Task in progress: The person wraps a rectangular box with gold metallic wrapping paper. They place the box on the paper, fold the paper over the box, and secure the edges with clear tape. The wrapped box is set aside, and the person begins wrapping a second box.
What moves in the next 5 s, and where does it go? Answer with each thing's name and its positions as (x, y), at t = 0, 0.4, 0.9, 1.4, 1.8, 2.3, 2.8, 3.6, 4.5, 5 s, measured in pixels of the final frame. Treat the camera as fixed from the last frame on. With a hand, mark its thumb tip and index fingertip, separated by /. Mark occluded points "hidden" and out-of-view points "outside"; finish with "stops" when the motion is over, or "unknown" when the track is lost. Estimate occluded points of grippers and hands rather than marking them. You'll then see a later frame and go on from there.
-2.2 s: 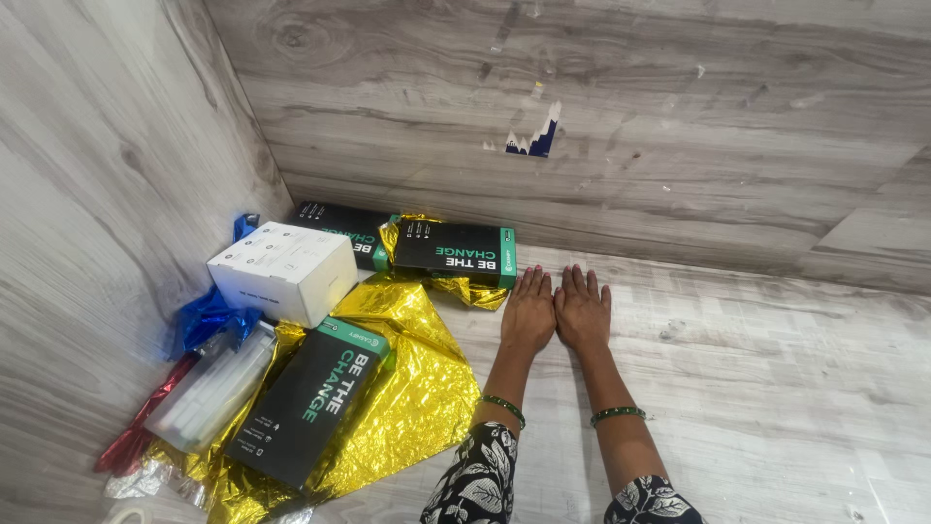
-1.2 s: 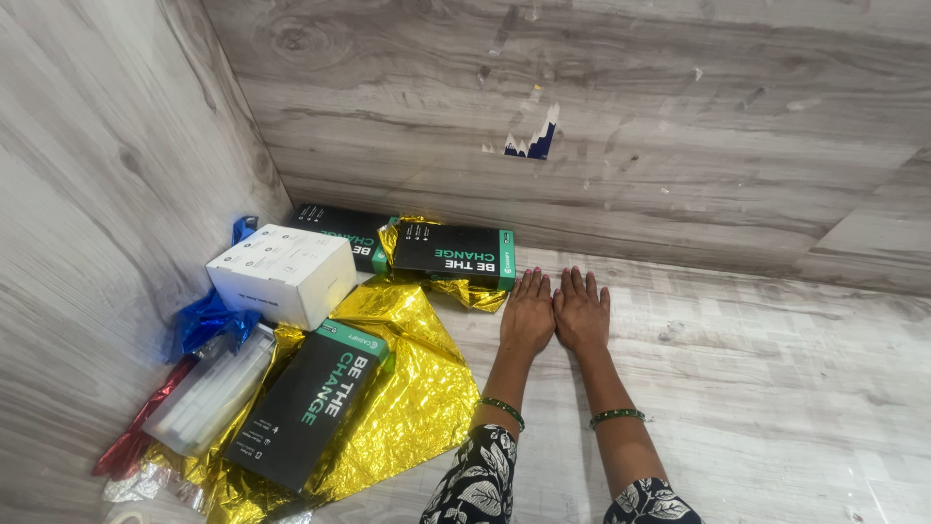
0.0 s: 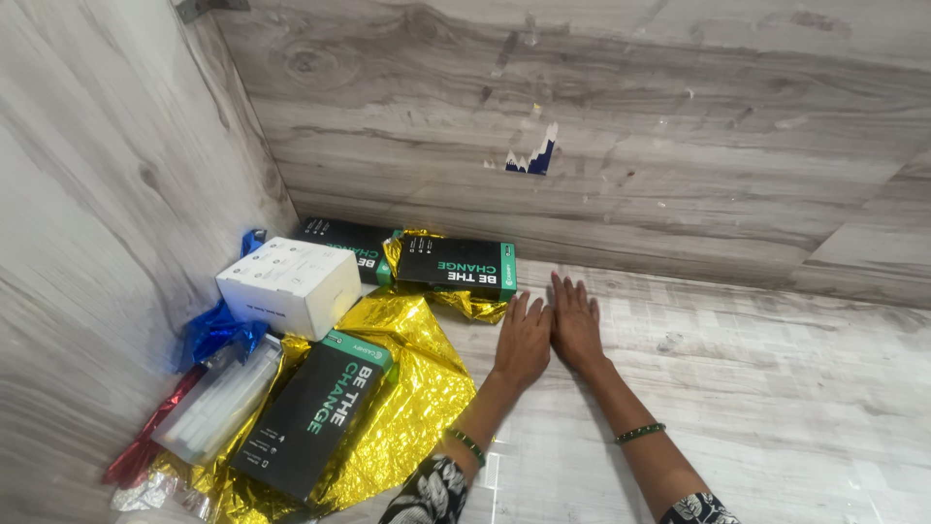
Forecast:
black and green box: (455, 265) (454, 264) (562, 323) (558, 326) (552, 325) (607, 301) (693, 292) (691, 340) stops
gold and silver foil wrapping sheet: (463, 301) (453, 303) (503, 305) (506, 305) (505, 298) (526, 297) (547, 300) (561, 329) (556, 336) (549, 322)
left hand: (539, 334)/(545, 312) (519, 343)/(492, 300) (548, 390)/(551, 375) (522, 372)/(507, 342) (523, 371)/(511, 345) (509, 359)/(483, 345) (460, 351)/(499, 323) (525, 370)/(508, 331) (535, 379)/(519, 330) (491, 362)/(461, 318)
right hand: (548, 307)/(556, 273) (496, 301)/(488, 271) (596, 350)/(607, 341) (584, 389)/(600, 308) (577, 381)/(593, 310) (623, 354)/(648, 302) (690, 341)/(731, 304) (622, 307)/(656, 279) (678, 321)/(672, 300) (718, 328)/(744, 312)

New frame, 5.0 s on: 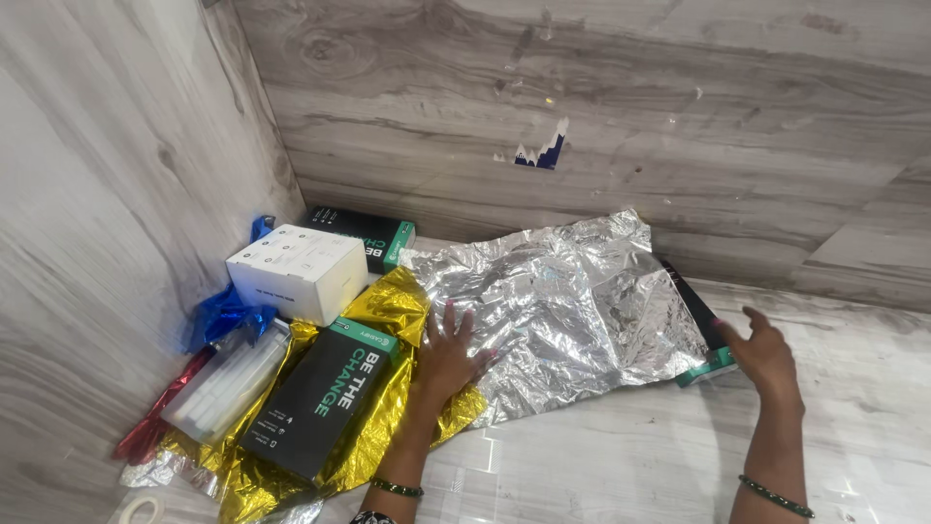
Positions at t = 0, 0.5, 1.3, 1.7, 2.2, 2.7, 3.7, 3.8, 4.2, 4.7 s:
black and green box: (698, 323) (703, 317) (834, 286) (680, 319) (692, 319) (618, 358) (573, 356) (573, 356) (568, 351) (569, 375)
gold and silver foil wrapping sheet: (553, 314) (566, 311) (635, 372) (615, 389) (612, 397) (592, 408) (573, 410) (575, 410) (564, 408) (560, 408)
left hand: (495, 351)/(467, 308) (577, 389)/(566, 340) (575, 393)/(538, 350) (507, 326)/(507, 309) (541, 425)/(558, 351) (527, 409)/(505, 318) (490, 386)/(480, 314) (491, 352)/(484, 308) (491, 346)/(493, 313) (491, 347)/(492, 318)
right hand: (719, 325)/(746, 310) (707, 345)/(729, 326) (868, 318)/(916, 298) (728, 304)/(744, 276) (746, 306)/(764, 279) (656, 322)/(653, 300) (636, 322)/(635, 308) (644, 319)/(640, 306) (556, 398)/(542, 330) (560, 398)/(549, 346)

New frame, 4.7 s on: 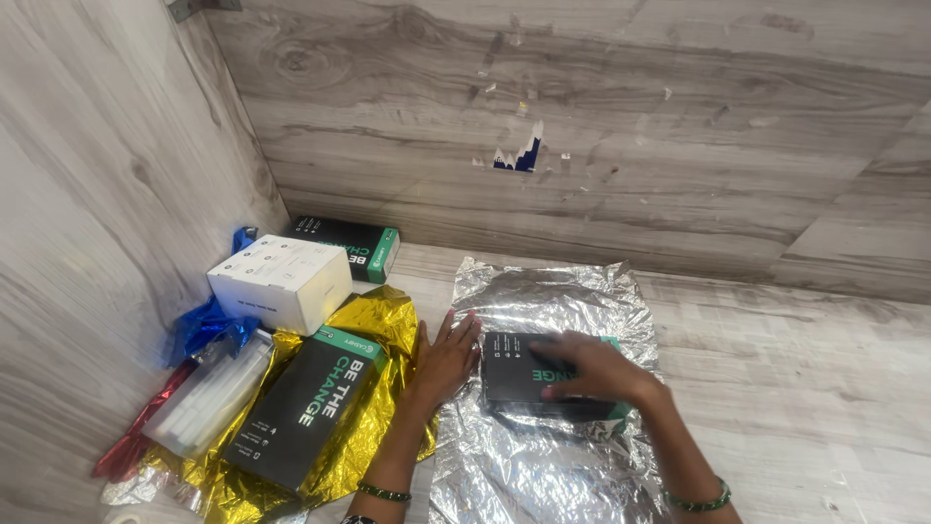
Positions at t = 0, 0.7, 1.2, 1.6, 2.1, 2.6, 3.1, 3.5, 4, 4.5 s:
black and green box: (553, 374) (553, 373) (553, 373) (553, 373) (553, 373) (553, 373) (553, 373) (562, 392) (561, 349) (550, 340)
gold and silver foil wrapping sheet: (547, 408) (552, 406) (552, 401) (548, 398) (547, 403) (549, 402) (554, 421) (562, 420) (557, 391) (552, 372)
left hand: (477, 350)/(477, 322) (465, 332)/(438, 292) (466, 326)/(431, 287) (468, 319)/(423, 281) (472, 319)/(422, 278) (474, 312)/(461, 294) (475, 350)/(481, 332) (496, 411)/(503, 376) (491, 358)/(506, 334) (485, 351)/(505, 328)
right hand: (545, 397)/(533, 347) (630, 319)/(656, 299) (630, 315)/(642, 304) (638, 303)/(641, 281) (635, 304)/(635, 298) (646, 292)/(646, 290) (679, 343)/(666, 332) (621, 392)/(617, 347) (581, 376)/(557, 341) (565, 367)/(552, 329)

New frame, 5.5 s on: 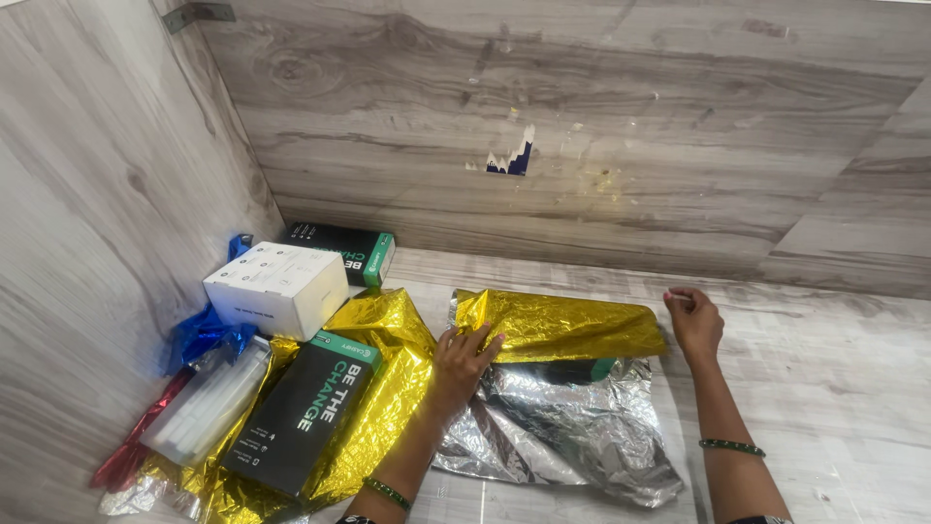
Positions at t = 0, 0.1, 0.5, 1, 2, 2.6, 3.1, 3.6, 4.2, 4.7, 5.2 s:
left hand: (473, 350)/(500, 335) (475, 350)/(500, 335) (467, 354)/(486, 324) (474, 290)/(456, 275) (535, 357)/(530, 303) (525, 370)/(522, 315) (533, 363)/(532, 312) (534, 365)/(532, 314) (534, 363)/(530, 312) (534, 364)/(530, 313) (474, 321)/(452, 293)
right hand: (664, 295)/(671, 292) (654, 285)/(657, 279) (539, 365)/(535, 319) (540, 365)/(536, 320) (540, 362)/(538, 321) (539, 366)/(535, 326) (539, 368)/(535, 326) (601, 372)/(616, 312) (636, 339)/(656, 319) (633, 350)/(643, 301) (569, 360)/(563, 324)

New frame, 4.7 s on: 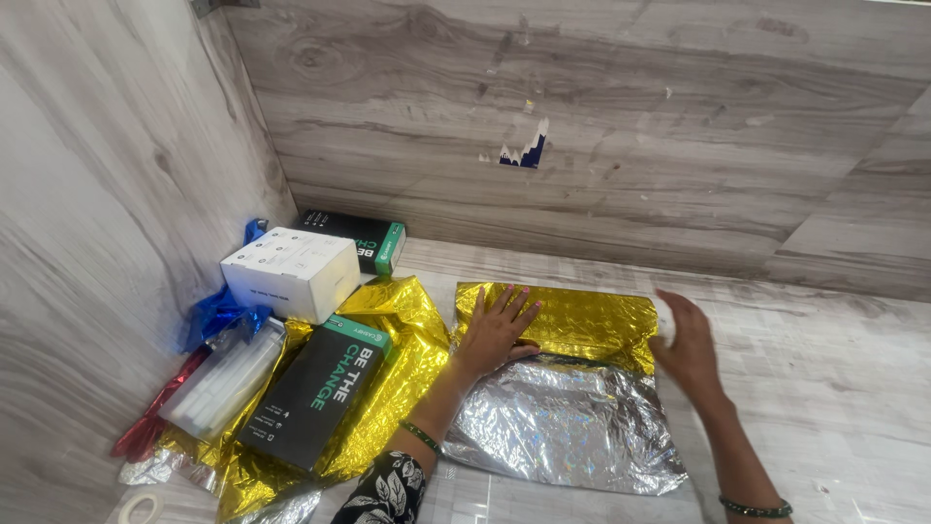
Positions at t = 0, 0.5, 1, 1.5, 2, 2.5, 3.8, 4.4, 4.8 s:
gold and silver foil wrapping sheet: (561, 376) (550, 368) (549, 362) (552, 333) (552, 333) (551, 361) (555, 322) (557, 300) (548, 308)
left hand: (542, 352)/(540, 302) (483, 309)/(462, 281) (490, 326)/(460, 281) (479, 300)/(480, 271) (505, 342)/(519, 314) (503, 344)/(516, 316) (454, 285)/(488, 308) (469, 292)/(467, 306) (472, 279)/(465, 262)
right hand: (642, 340)/(653, 291) (577, 349)/(572, 313) (579, 348)/(573, 314) (597, 346)/(572, 314) (578, 353)/(573, 313) (579, 501)/(550, 413) (574, 285)/(565, 282) (560, 310)/(559, 287) (572, 306)/(576, 276)

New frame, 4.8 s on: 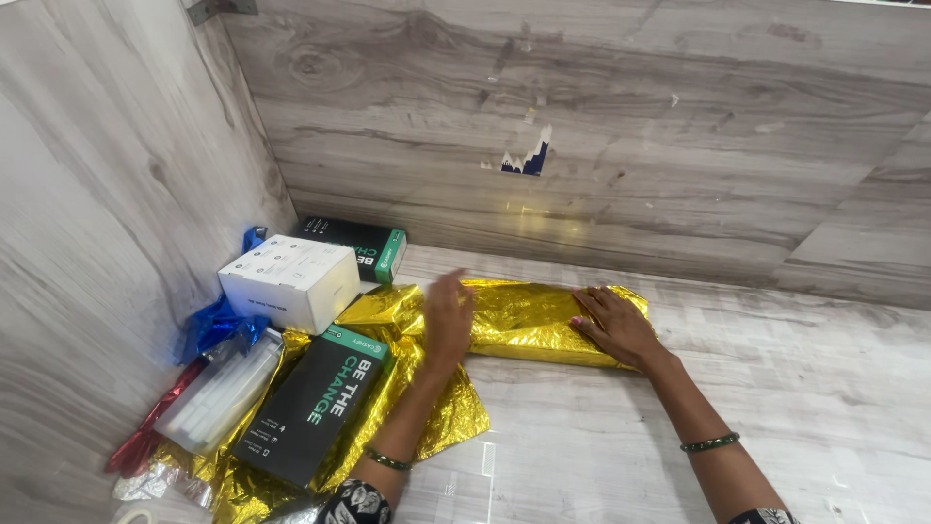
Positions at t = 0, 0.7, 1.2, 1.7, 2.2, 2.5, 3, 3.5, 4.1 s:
left hand: (473, 292)/(466, 275) (552, 322)/(532, 288) (553, 324)/(533, 288) (553, 325)/(533, 290) (536, 300)/(519, 287) (468, 274)/(453, 275) (529, 374)/(533, 289) (510, 365)/(535, 285) (507, 324)/(544, 302)
right hand: (574, 320)/(578, 290) (619, 305)/(628, 316) (645, 290)/(643, 300) (599, 288)/(604, 283) (549, 299)/(568, 301) (550, 299)/(569, 302) (554, 298)/(570, 299) (557, 292)/(571, 302) (556, 349)/(582, 295)

